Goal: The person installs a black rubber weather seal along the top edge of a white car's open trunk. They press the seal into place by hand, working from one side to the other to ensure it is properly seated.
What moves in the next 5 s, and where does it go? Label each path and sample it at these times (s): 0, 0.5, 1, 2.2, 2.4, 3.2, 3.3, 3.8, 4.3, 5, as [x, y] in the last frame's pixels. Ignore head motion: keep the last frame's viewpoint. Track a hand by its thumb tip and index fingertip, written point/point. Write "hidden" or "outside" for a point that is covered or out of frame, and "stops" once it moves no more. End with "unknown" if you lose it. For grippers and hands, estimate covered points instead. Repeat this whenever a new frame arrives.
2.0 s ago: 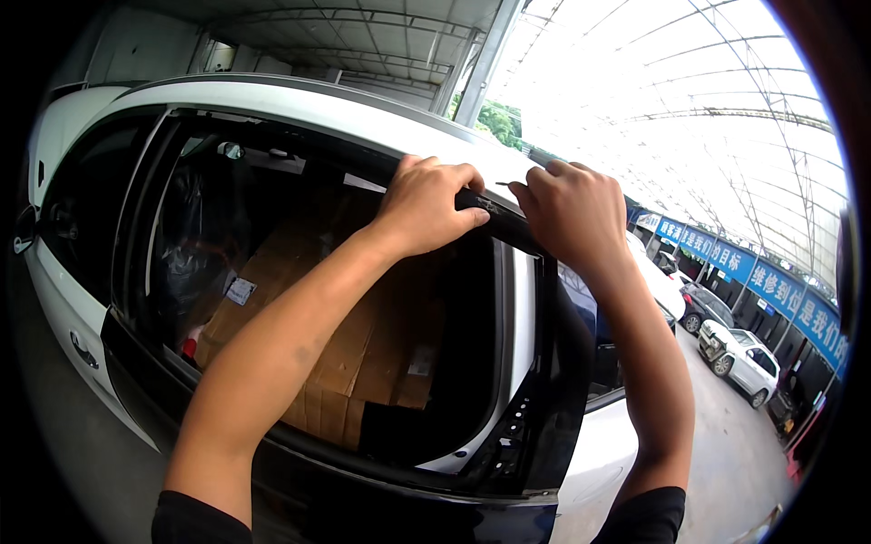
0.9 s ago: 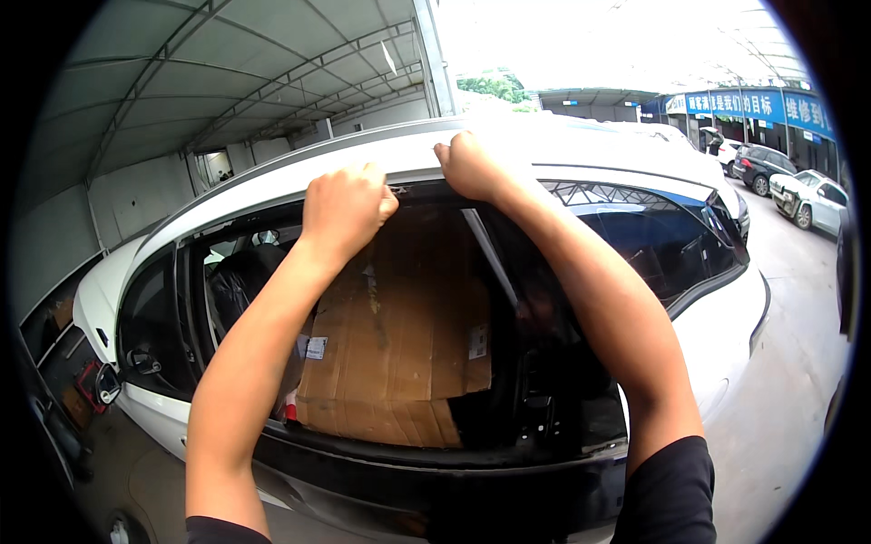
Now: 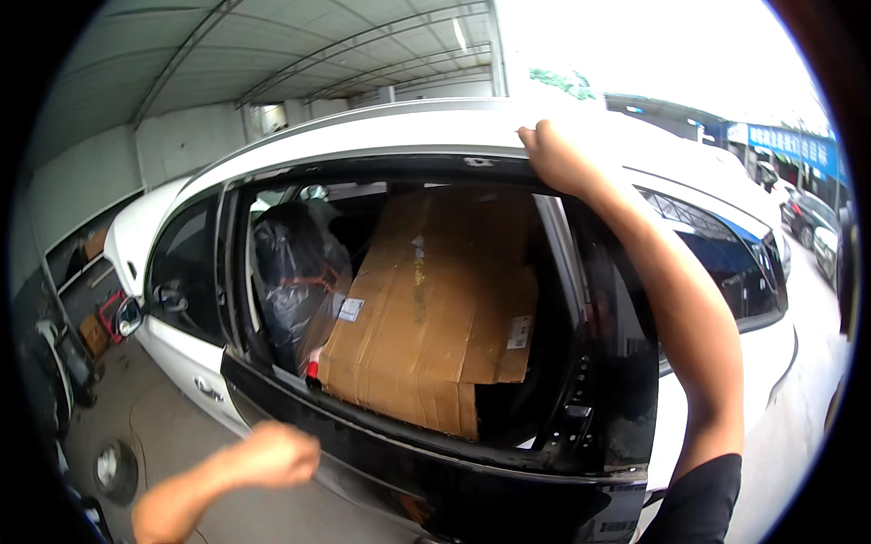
left hand: [311, 468]/[306, 461] [475, 160]/[462, 160] [476, 161]/[475, 168] [463, 156]/[474, 162] [458, 155]/[471, 160] [462, 157]/[475, 163] [463, 156]/[476, 161] [467, 163]/[475, 160] [459, 163]/[473, 161] [459, 162]/[474, 160]

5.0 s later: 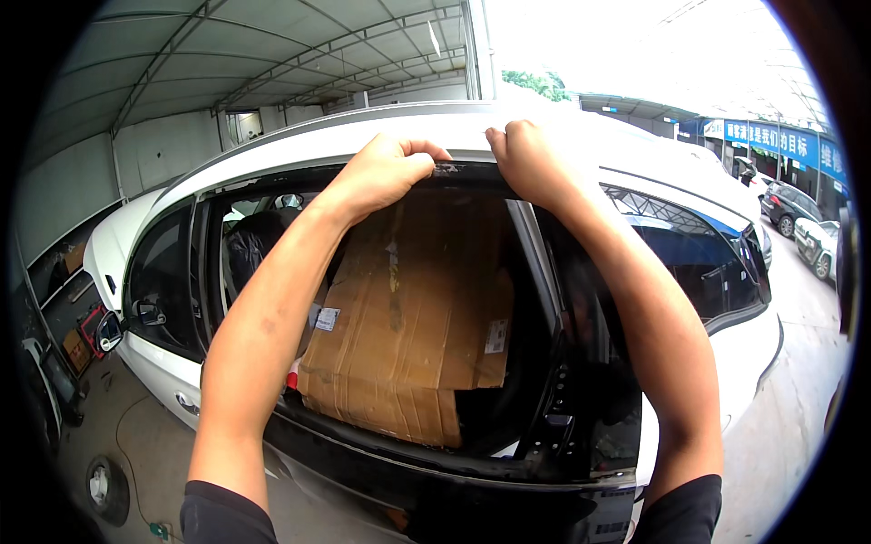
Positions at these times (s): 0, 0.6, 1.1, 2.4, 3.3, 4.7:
left hand: [430, 167]/[446, 165] [426, 165]/[443, 165] [431, 164]/[442, 162] [430, 167]/[427, 159] [366, 271]/[359, 262] [427, 162]/[436, 143]
right hand: [492, 132]/[516, 151] [492, 130]/[514, 153] [493, 130]/[515, 155] [491, 132]/[517, 154] [500, 142]/[531, 157] [469, 157]/[481, 165]

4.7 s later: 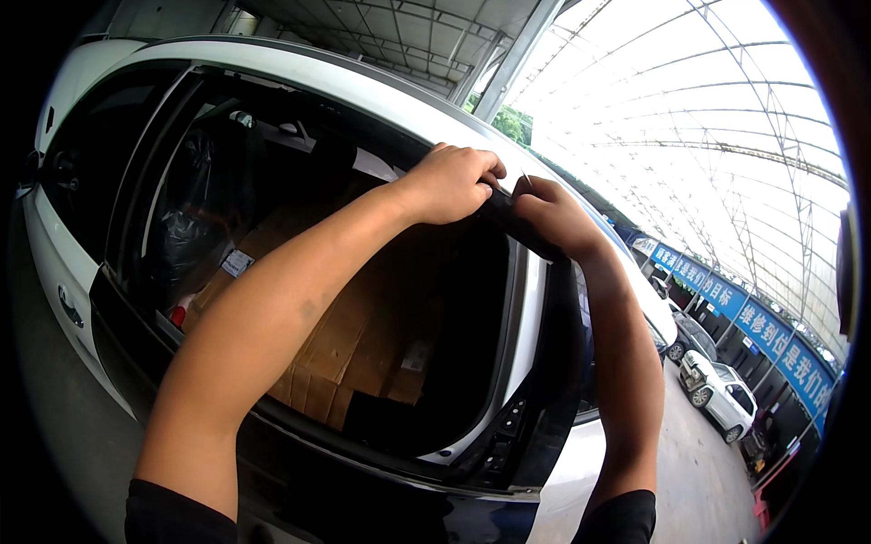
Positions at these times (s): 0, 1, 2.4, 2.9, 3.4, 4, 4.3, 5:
right hand: [518, 204]/[517, 212] [519, 210]/[524, 218] [530, 220]/[525, 220] [527, 225]/[523, 219] [508, 208]/[513, 211] [518, 213]/[516, 215] stops

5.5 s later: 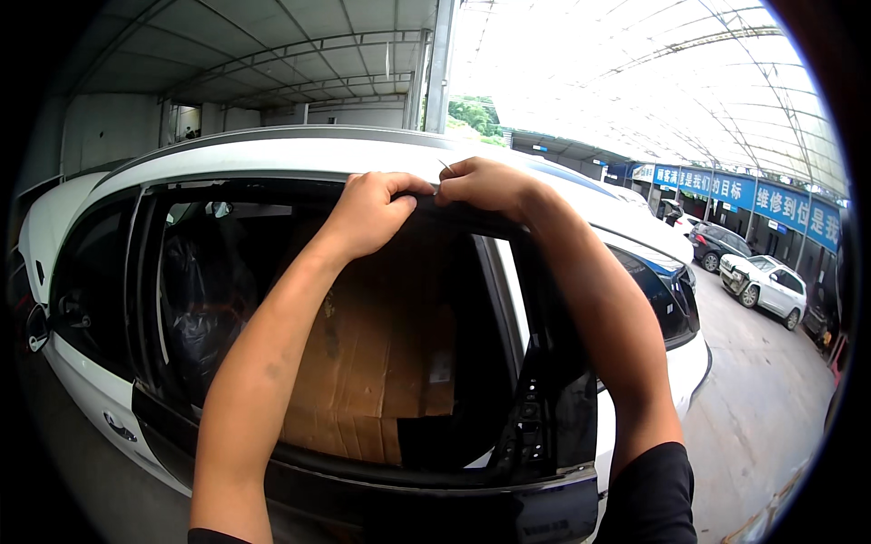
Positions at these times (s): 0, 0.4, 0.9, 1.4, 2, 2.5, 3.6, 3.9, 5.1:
thin metal pick tool: [445, 166] [452, 166] [449, 164] [452, 160] [467, 171] [451, 173] [462, 173] stops
left hand: [410, 203]/[425, 193] [408, 202]/[425, 192] [408, 202]/[421, 191] [433, 200]/[421, 193] [421, 197]/[417, 198] [429, 198]/[418, 200] [422, 203]/[428, 196] [426, 205]/[429, 195] [432, 201]/[426, 199]
right hand: [444, 200]/[448, 206] [451, 205]/[457, 207] [451, 203]/[456, 205] [457, 200]/[456, 205] [455, 192]/[461, 199] [449, 190]/[454, 197] [456, 200]/[455, 208] [456, 201]/[457, 209] [465, 194]/[467, 205]

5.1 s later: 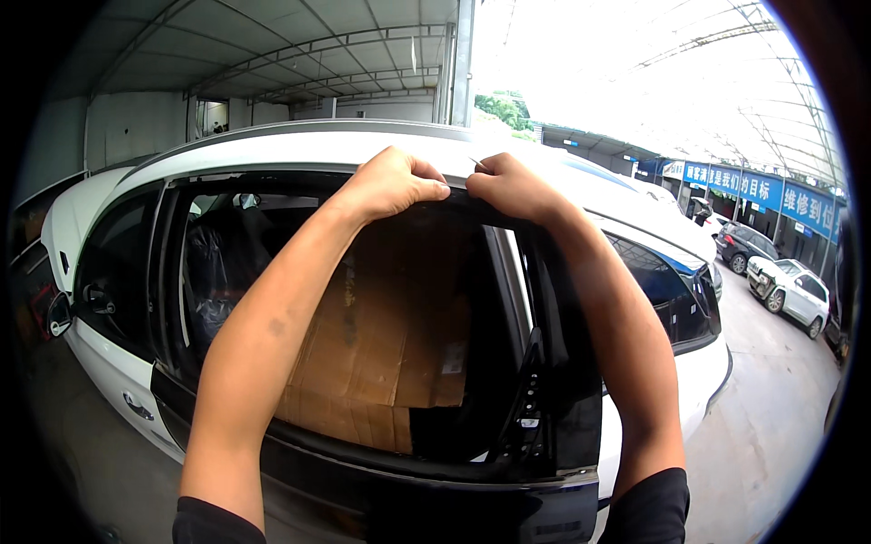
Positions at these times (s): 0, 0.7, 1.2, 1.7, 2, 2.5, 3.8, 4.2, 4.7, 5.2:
black car door: [374, 490] [374, 490] [374, 490] [374, 490] [374, 490] [374, 490] [374, 490] [374, 490] [374, 490] [341, 469]
left hand: [442, 191]/[437, 190] [455, 192]/[456, 185] [419, 188]/[425, 180] [443, 195]/[450, 185] [416, 190]/[424, 181] [440, 192]/[447, 185] [456, 189]/[466, 185] [457, 191]/[466, 188] [446, 189]/[452, 184] [281, 175]/[291, 166]
right hand: [474, 184]/[478, 195] [482, 178]/[485, 193] [477, 176]/[484, 192] [477, 174]/[485, 191] [478, 175]/[488, 192] [478, 175]/[487, 190] [487, 172]/[496, 190] [487, 172]/[497, 191] [494, 173]/[503, 193] [498, 180]/[519, 195]

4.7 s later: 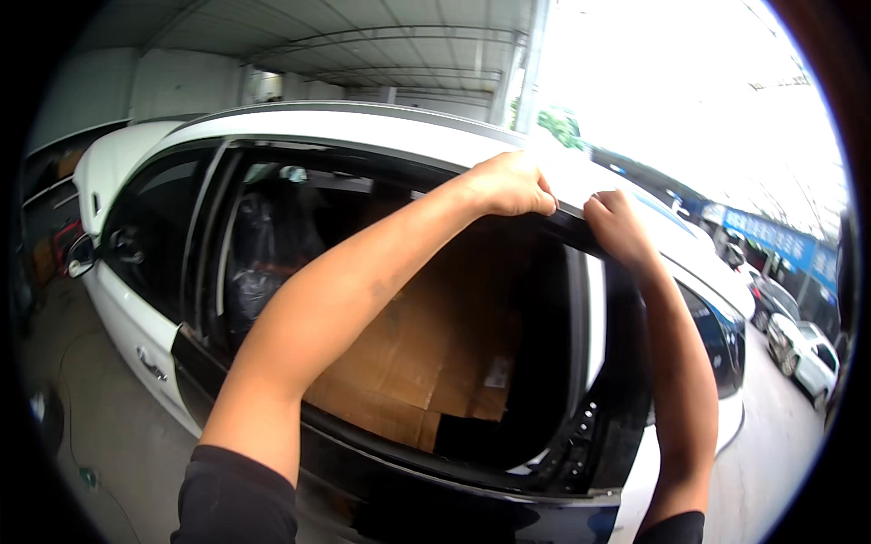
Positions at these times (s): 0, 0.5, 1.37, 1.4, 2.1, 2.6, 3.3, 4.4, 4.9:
black car door: [395, 483] [368, 467] [351, 467] [351, 466] [342, 463] [274, 445] [265, 461] [261, 471] [262, 470]
left hand: [546, 207]/[549, 203] [365, 156]/[375, 148] [367, 158]/[381, 152] [367, 158]/[381, 152] [419, 162]/[420, 160] [390, 162]/[394, 157] [276, 148]/[286, 142] [274, 138]/[288, 143] [273, 141]/[286, 135]
right hand: [590, 200]/[592, 220] [591, 208]/[606, 225] [601, 212]/[618, 228] [601, 211]/[617, 228] [618, 217]/[634, 232] [437, 134]/[470, 161] [425, 137]/[460, 167] [418, 135]/[452, 161] [421, 138]/[455, 161]

